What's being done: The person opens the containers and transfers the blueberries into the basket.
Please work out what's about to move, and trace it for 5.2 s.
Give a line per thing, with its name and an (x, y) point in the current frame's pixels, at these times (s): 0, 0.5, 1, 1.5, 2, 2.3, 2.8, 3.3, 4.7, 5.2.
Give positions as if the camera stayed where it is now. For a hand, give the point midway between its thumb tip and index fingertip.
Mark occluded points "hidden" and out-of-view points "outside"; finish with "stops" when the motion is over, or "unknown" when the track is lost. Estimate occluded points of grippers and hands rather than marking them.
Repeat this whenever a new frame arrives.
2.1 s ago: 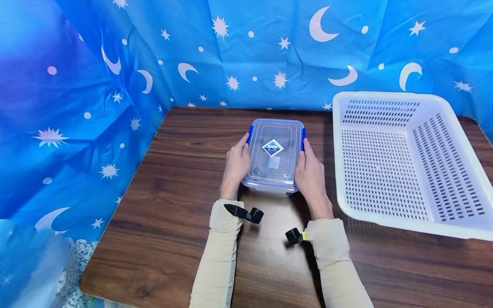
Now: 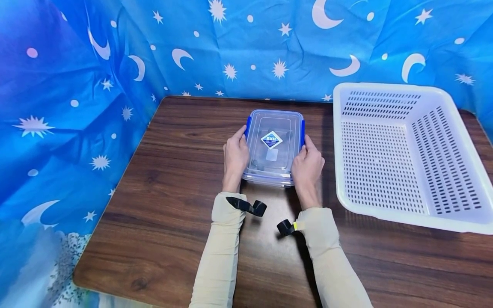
left hand: (241, 129) (241, 128) (242, 128) (239, 131) (244, 129) (244, 130) (244, 131) (245, 132) (238, 142) (238, 141)
right hand: (303, 139) (303, 139) (305, 138) (307, 156) (306, 152) (298, 152) (298, 147) stops

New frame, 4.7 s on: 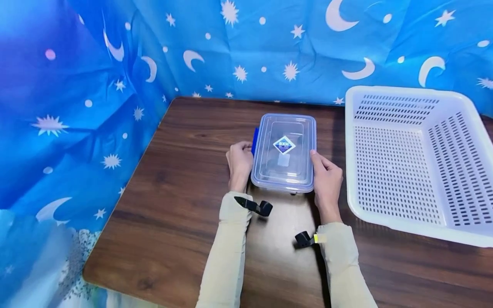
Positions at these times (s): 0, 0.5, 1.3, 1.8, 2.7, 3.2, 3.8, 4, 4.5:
clear plastic lid with diamond label: (285, 150) (284, 149) (284, 150) (283, 149) (282, 149) (282, 147) (273, 142) (268, 141) (246, 141)
left hand: (246, 144) (247, 142) (248, 136) (254, 135) (255, 135) (255, 133) (245, 129) (239, 128) (219, 128)
right hand: (309, 150) (309, 150) (314, 147) (312, 147) (311, 146) (311, 144) (302, 138) (296, 137) (273, 137)

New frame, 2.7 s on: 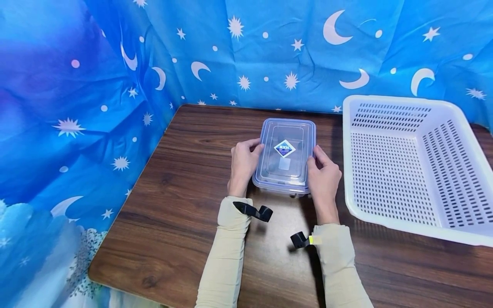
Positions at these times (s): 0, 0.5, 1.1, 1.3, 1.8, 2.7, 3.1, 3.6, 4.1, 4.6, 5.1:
clear plastic lid with diamond label: (285, 153) (285, 151) (276, 147) (271, 146) (252, 145) (223, 150) (220, 156) (219, 165) stops
left hand: (259, 140) (259, 138) (250, 135) (245, 134) (226, 134) (200, 139) (196, 146) (196, 155) (197, 155) (198, 155) (199, 148)
right hand: (311, 151) (312, 148) (304, 143) (297, 142) (276, 142) (243, 148) (234, 155) (233, 167) (232, 168) (231, 168) (219, 159)

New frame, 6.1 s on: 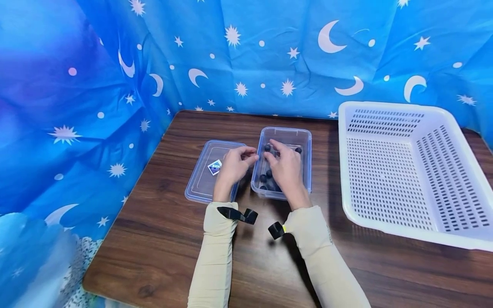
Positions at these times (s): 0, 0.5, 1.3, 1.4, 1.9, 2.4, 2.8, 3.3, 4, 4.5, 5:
blueberry: hidden hidden hidden hidden hidden (272, 158) (273, 152) (273, 142) (299, 130) (333, 127) (356, 129)
right hand: (265, 145) (270, 147) (269, 152) (269, 152) (269, 153) (270, 152) (269, 147) (269, 137) (296, 126) (331, 123) (357, 125)

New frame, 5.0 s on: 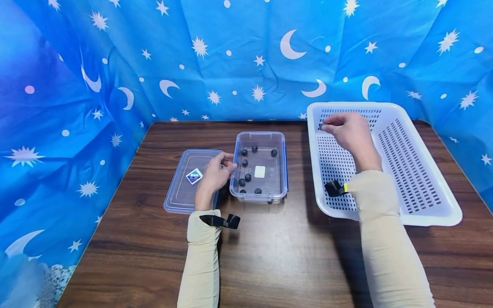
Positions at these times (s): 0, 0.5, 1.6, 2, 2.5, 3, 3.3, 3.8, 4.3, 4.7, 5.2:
blueberry: (320, 127) (332, 135) (338, 156) (339, 157) stops
right hand: (322, 124) (331, 132) (338, 156) (338, 156) (339, 156) (340, 151) (338, 144) (326, 129) (311, 125) (300, 127) (279, 132)

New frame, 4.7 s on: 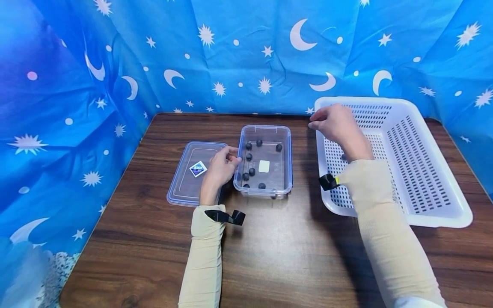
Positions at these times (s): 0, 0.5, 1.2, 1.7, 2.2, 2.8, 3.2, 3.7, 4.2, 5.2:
blueberry: (249, 157) (249, 157) (249, 157) (249, 157) (249, 157) (248, 156) (247, 155) (247, 153) (249, 146) (275, 136)
right hand: (308, 122) (286, 127) (260, 139) (253, 145) (249, 152) (246, 157) (245, 157) (244, 151) (247, 144) (273, 134)

